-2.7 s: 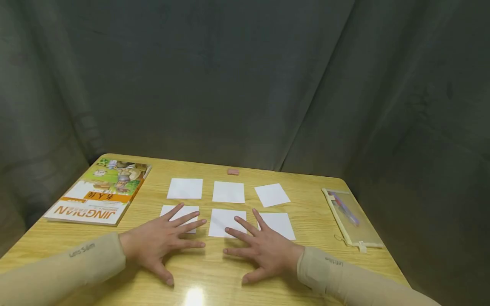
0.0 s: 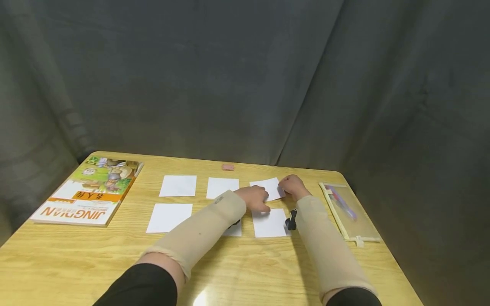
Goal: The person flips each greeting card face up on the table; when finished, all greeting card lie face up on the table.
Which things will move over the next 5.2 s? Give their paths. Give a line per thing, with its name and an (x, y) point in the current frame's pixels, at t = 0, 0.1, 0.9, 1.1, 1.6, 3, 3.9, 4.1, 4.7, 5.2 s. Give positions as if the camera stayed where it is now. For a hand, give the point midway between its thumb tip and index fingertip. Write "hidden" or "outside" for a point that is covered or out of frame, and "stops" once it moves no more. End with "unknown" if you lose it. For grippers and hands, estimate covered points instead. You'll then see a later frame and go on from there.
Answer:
white greeting card with pink flowers: (266, 189) (267, 188) (274, 183) (276, 180) (270, 174) (262, 180) (267, 190) stops
left hand: (270, 208) (270, 206) (258, 188) (260, 184) (256, 177) (253, 177) (263, 209) (263, 208) (245, 186) (223, 192)
right hand: (285, 188) (287, 187) (292, 182) (293, 180) (288, 177) (280, 172) (286, 191) (286, 191) (269, 181) (244, 184)

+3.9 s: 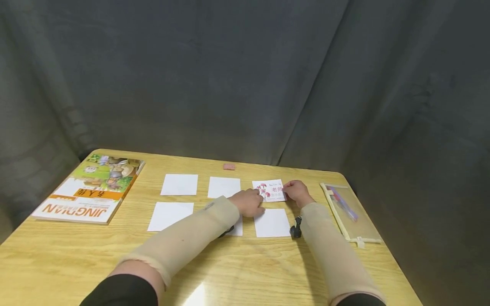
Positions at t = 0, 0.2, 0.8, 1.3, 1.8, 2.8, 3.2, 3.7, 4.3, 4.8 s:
white greeting card with red calligraphy: (224, 187) (224, 187) (224, 187) (224, 187) (224, 189) (227, 180) (223, 180) (225, 172) (220, 182) (221, 151)
left hand: (265, 209) (264, 208) (246, 186) (224, 191) (224, 200) (215, 193) (210, 185) (211, 174) (219, 172) (213, 161)
right hand: (287, 192) (287, 192) (270, 181) (245, 184) (241, 184) (245, 176) (245, 175) (244, 176) (239, 180) (239, 178)

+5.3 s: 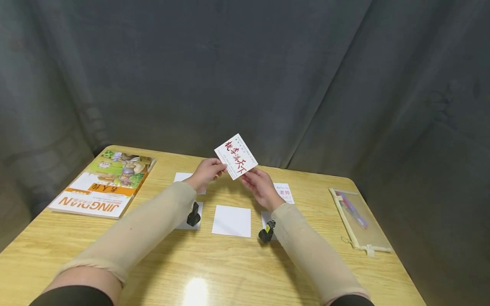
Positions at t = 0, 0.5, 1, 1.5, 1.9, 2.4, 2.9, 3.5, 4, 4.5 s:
white greeting card with red calligraphy: (237, 156) (236, 163) (236, 187) stops
white greeting card with red calligraphy: (188, 181) (188, 181) (188, 181) (188, 181) (188, 181) (188, 181) (188, 181) (190, 182) (194, 177) (201, 174)
left hand: (227, 168) (223, 164) (225, 179) (234, 203) (234, 201) (193, 179) (193, 188) (192, 191) (189, 188) (185, 180)
right hand: (247, 172) (253, 173) (253, 186) (253, 188) (249, 185) (221, 174) (205, 179) (206, 178) (211, 177) (221, 174)

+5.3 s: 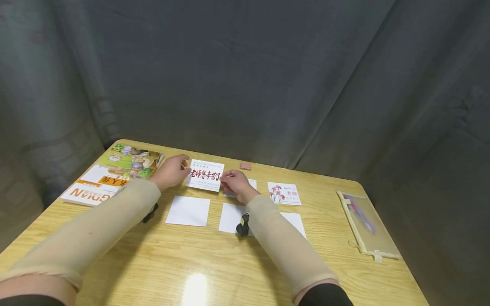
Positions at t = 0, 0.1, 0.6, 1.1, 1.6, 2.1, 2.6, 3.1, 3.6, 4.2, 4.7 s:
white greeting card with red calligraphy: (188, 211) (188, 211) (188, 211) (188, 211) (188, 211) (190, 210) (190, 212) (189, 209) (189, 207) (193, 198) (194, 193)
left hand: (191, 165) (194, 170) (199, 192) (197, 192) (187, 222) (187, 221) (187, 219) (188, 218) (187, 217) (177, 201) (176, 196)
right hand: (222, 179) (220, 181) (217, 182) (214, 192) (210, 208) (211, 206) (206, 205) (209, 203) (205, 206) (216, 198) (214, 198)

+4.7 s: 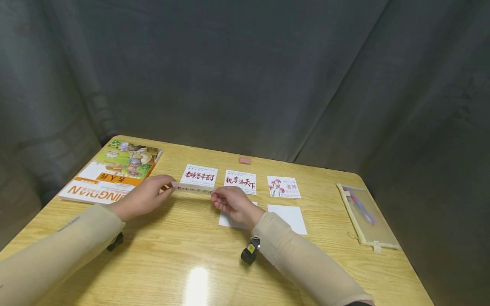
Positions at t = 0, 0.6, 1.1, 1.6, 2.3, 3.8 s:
white greeting card with red calligraphy: (193, 189) (192, 193) (191, 203) (190, 206) stops
left hand: (175, 192) (175, 192) (188, 208) (191, 219) (229, 219) (238, 227)
right hand: (214, 194) (212, 198) (207, 205) (214, 200) (261, 206) (259, 213)

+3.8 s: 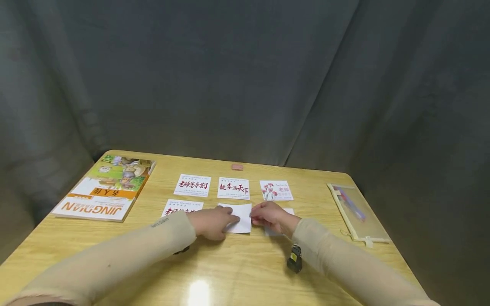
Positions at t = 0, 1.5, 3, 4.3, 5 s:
white greeting card with red calligraphy: (234, 218) (236, 200) (234, 187) (232, 219) (230, 216)
left hand: (233, 231) (223, 200) (220, 184) (235, 232) (235, 233)
right hand: (253, 216) (257, 203) (250, 200) (251, 216) (283, 207)

